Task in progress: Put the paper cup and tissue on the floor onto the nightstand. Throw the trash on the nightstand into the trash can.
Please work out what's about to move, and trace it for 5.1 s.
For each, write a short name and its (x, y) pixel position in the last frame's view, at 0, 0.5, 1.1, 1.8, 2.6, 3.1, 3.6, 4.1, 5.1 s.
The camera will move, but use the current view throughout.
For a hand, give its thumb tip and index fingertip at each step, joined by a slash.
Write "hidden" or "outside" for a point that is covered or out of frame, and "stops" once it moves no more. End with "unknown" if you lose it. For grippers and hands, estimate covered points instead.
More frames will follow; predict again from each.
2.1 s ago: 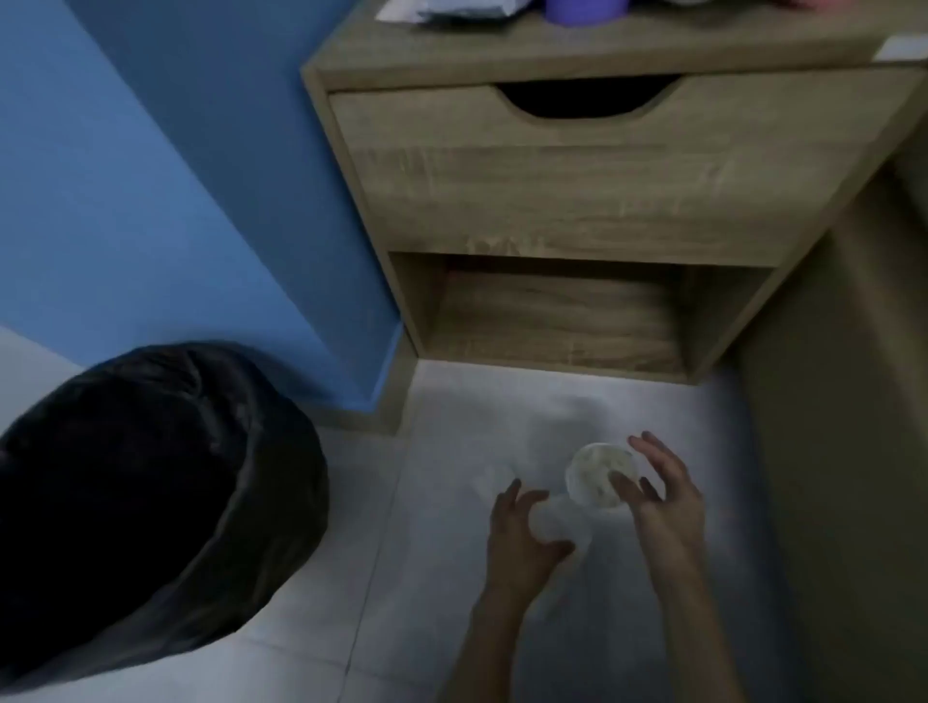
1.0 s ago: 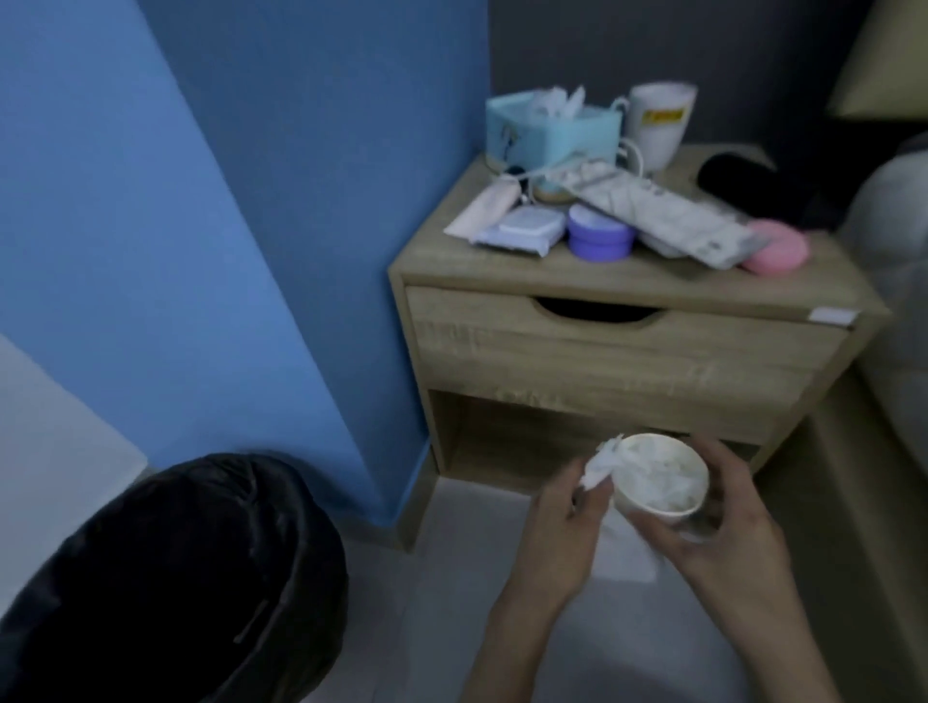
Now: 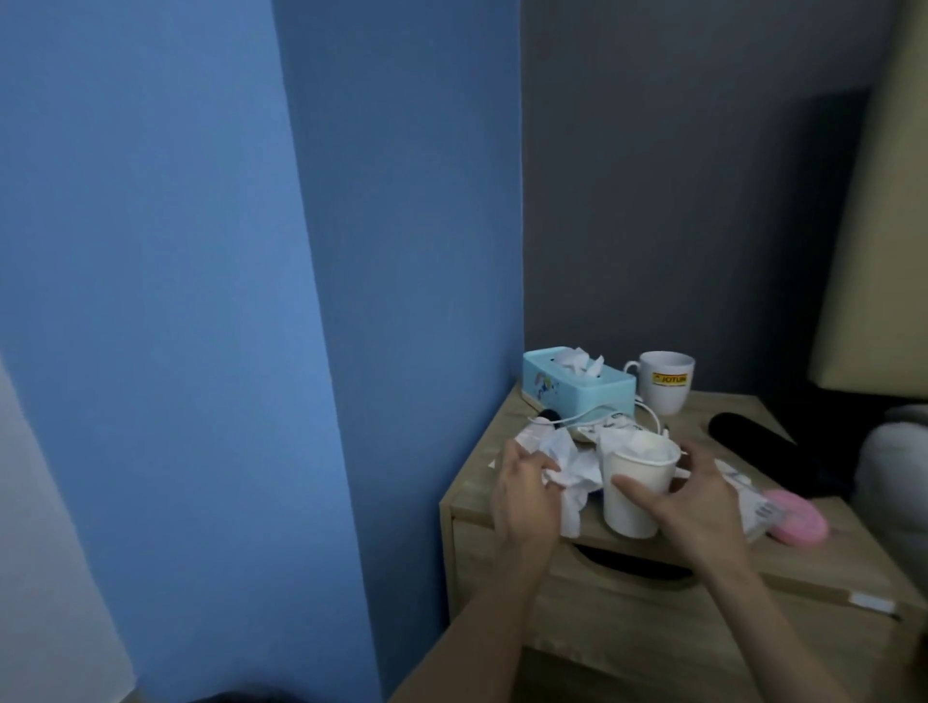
white paper cup: (637, 483) (625, 471) stops
crumpled white tissue: (564, 467) (569, 462) (555, 467) (550, 452) (494, 520) stops
trash can with black liner: (246, 697) (246, 697) (246, 697) (246, 697) (246, 697) (246, 697) (246, 697) outside outside
left hand: (546, 476)/(554, 462) (556, 489)/(557, 469) (562, 536)/(563, 490) (540, 450)/(572, 425) outside outside (458, 433)/(474, 395) outside outside
right hand: (614, 479)/(667, 434) (603, 481)/(653, 426) (657, 549)/(699, 504) (712, 534)/(712, 501) outside outside (470, 368)/(455, 359) outside outside

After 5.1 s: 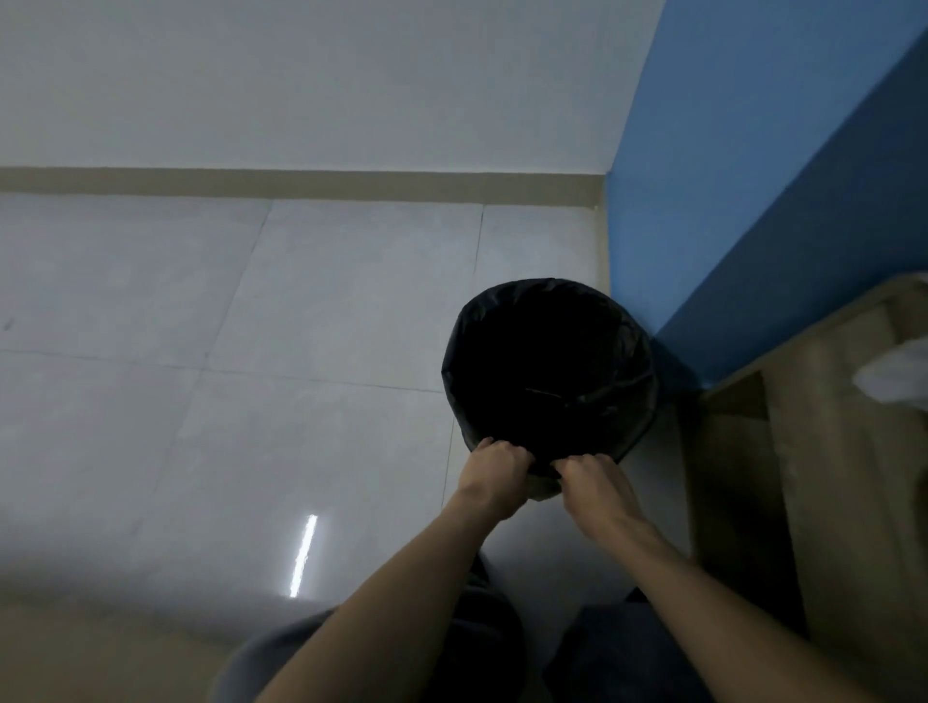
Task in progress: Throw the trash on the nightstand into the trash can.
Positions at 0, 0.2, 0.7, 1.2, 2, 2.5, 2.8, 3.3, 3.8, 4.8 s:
white paper cup: outside outside outside outside outside outside (669, 386) (509, 457) (526, 467) (534, 461)
crumpled white tissue: (896, 374) (896, 374) (896, 374) (896, 374) (896, 374) (896, 374) (896, 374) (896, 374) (896, 374) outside
trash can with black liner: (550, 380) (556, 434) (550, 488) (566, 477) stops
scissors package card: outside outside outside outside outside outside (854, 475) (577, 466) (561, 478) (566, 468)
left hand: (519, 474)/(531, 462) (523, 552)/(530, 539) (662, 513)/(680, 479) outside outside outside (783, 492)/(692, 453) (529, 506)/(504, 495) (546, 490)/(519, 436) outside
right hand: (574, 473)/(555, 467) (583, 549)/(569, 542) (734, 522)/(721, 478) outside outside outside outside (599, 479)/(601, 456) (600, 462)/(611, 443) outside

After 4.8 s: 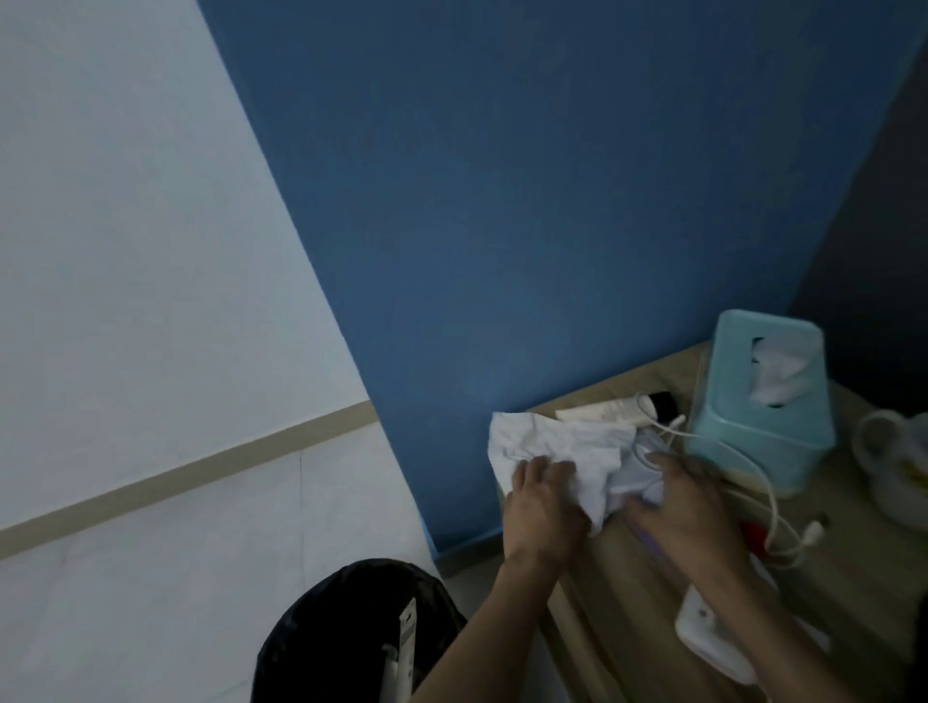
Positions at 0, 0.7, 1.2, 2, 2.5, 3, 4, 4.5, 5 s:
crumpled white tissue: (558, 452) (544, 472) (414, 515) (249, 585) (256, 484) (302, 489) (345, 562) stops
trash can with black liner: (355, 638) (355, 638) (355, 638) (355, 638) (355, 638) (355, 638) (369, 700) (347, 623) (328, 556)
left hand: (578, 507)/(570, 462) (520, 479)/(530, 462) (381, 512)/(380, 472) (140, 645)/(138, 620) (120, 583)/(123, 515) (167, 554)/(172, 539) outside (285, 681)/(278, 663) (299, 612)/(306, 590)
right hand: (625, 496)/(648, 458) (553, 464)/(546, 439) (386, 497)/(375, 495) (143, 637)/(112, 641) (122, 575)/(143, 532) (206, 542)/(203, 527) (446, 697)/(464, 684) (412, 600)/(426, 601) (412, 536)/(408, 562)

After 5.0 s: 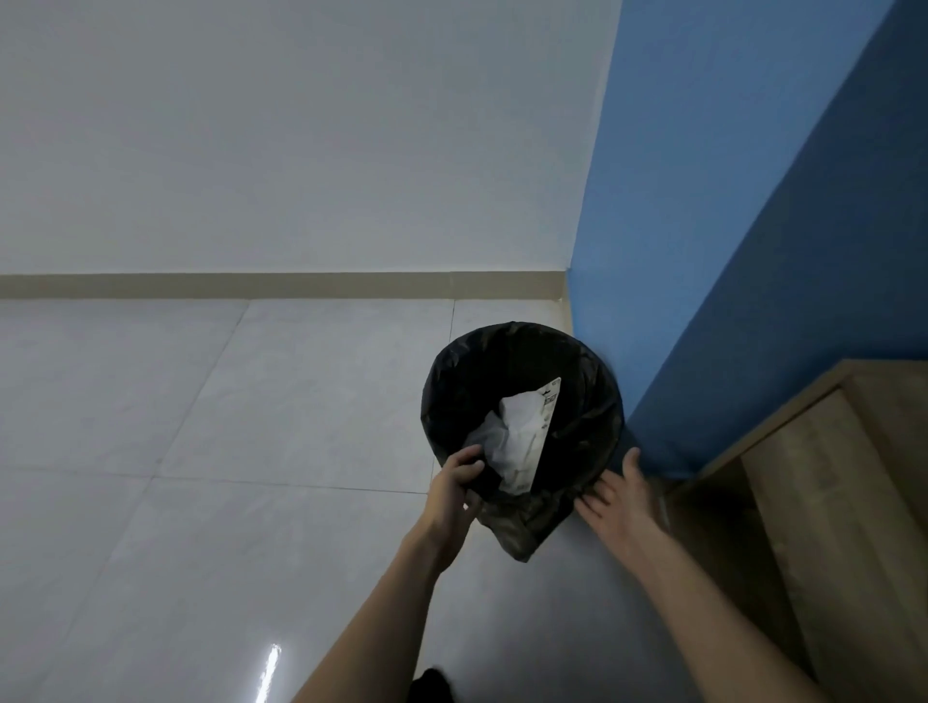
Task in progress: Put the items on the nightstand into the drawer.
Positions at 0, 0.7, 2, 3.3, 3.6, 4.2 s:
trash can with black liner: (522, 428) (534, 450) stops
wooden drawer: (841, 558) (841, 558) outside outside stops
left hand: (482, 473)/(488, 451) outside outside/(927, 669) outside outside outside

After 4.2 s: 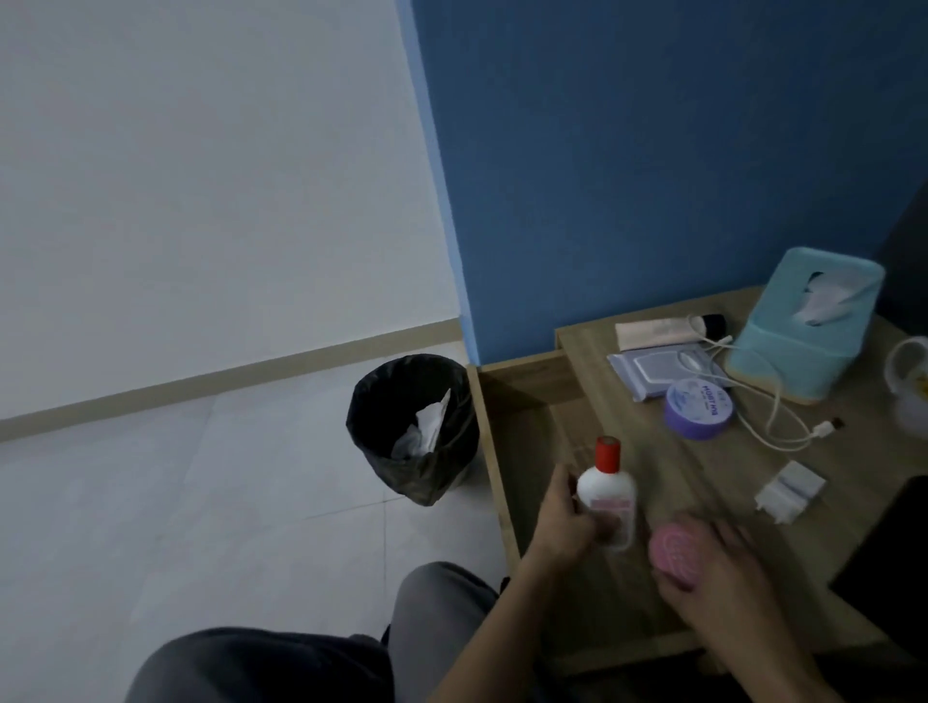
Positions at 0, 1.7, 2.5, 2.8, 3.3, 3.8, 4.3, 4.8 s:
white bottle with red cap: (606, 500) hidden hidden hidden (579, 608) stops
round pink container: (676, 552) hidden hidden hidden (622, 608) hidden hidden hidden
round purple jar: (697, 407) (697, 407) (715, 406) (723, 411) (584, 470) (573, 512) (565, 524) (558, 536)
white charger plug: (790, 491) (790, 491) (789, 492) (784, 497) (656, 504) (595, 519) (601, 532) (607, 545)
left hand: (615, 516)/(599, 475) (597, 601)/(582, 575) (727, 426)/(699, 386) (742, 432)/(709, 389) (609, 497)/(576, 432) (573, 502)/(564, 469) (571, 533)/(558, 495) (544, 447)/(527, 408)
right hand: (662, 609)/(681, 539) (592, 572)/(594, 541) (747, 515)/(791, 496) (748, 528)/(782, 485) (623, 539)/(641, 480) (591, 525)/(595, 509) (594, 528)/(599, 510) (595, 473)/(597, 447)

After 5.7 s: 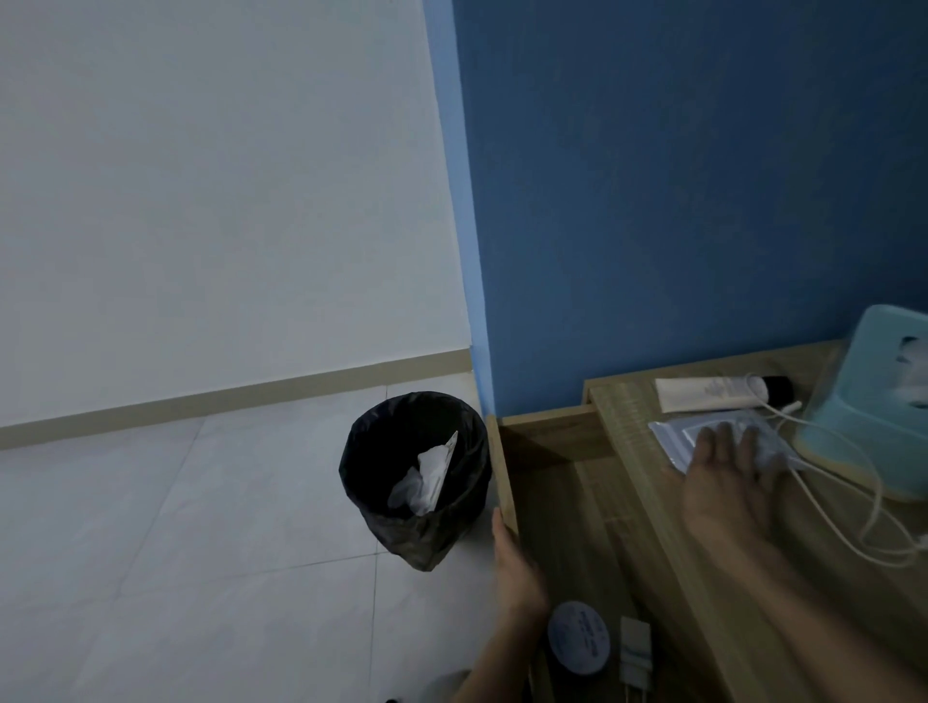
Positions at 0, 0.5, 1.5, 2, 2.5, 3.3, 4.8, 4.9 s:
lavender wet wipes pack: (718, 441) (703, 450) (556, 543) stops
cream tube with black cap: (724, 393) (724, 393) (724, 393) (724, 393) (707, 396) (595, 398) (604, 529) (601, 531)
right hand: (685, 469)/(714, 427) (717, 476)/(711, 440) (558, 506)/(555, 496) (591, 411)/(577, 392) (716, 394)/(699, 374) (561, 413)/(596, 391) (573, 558)/(613, 532) (573, 566)/(598, 539)

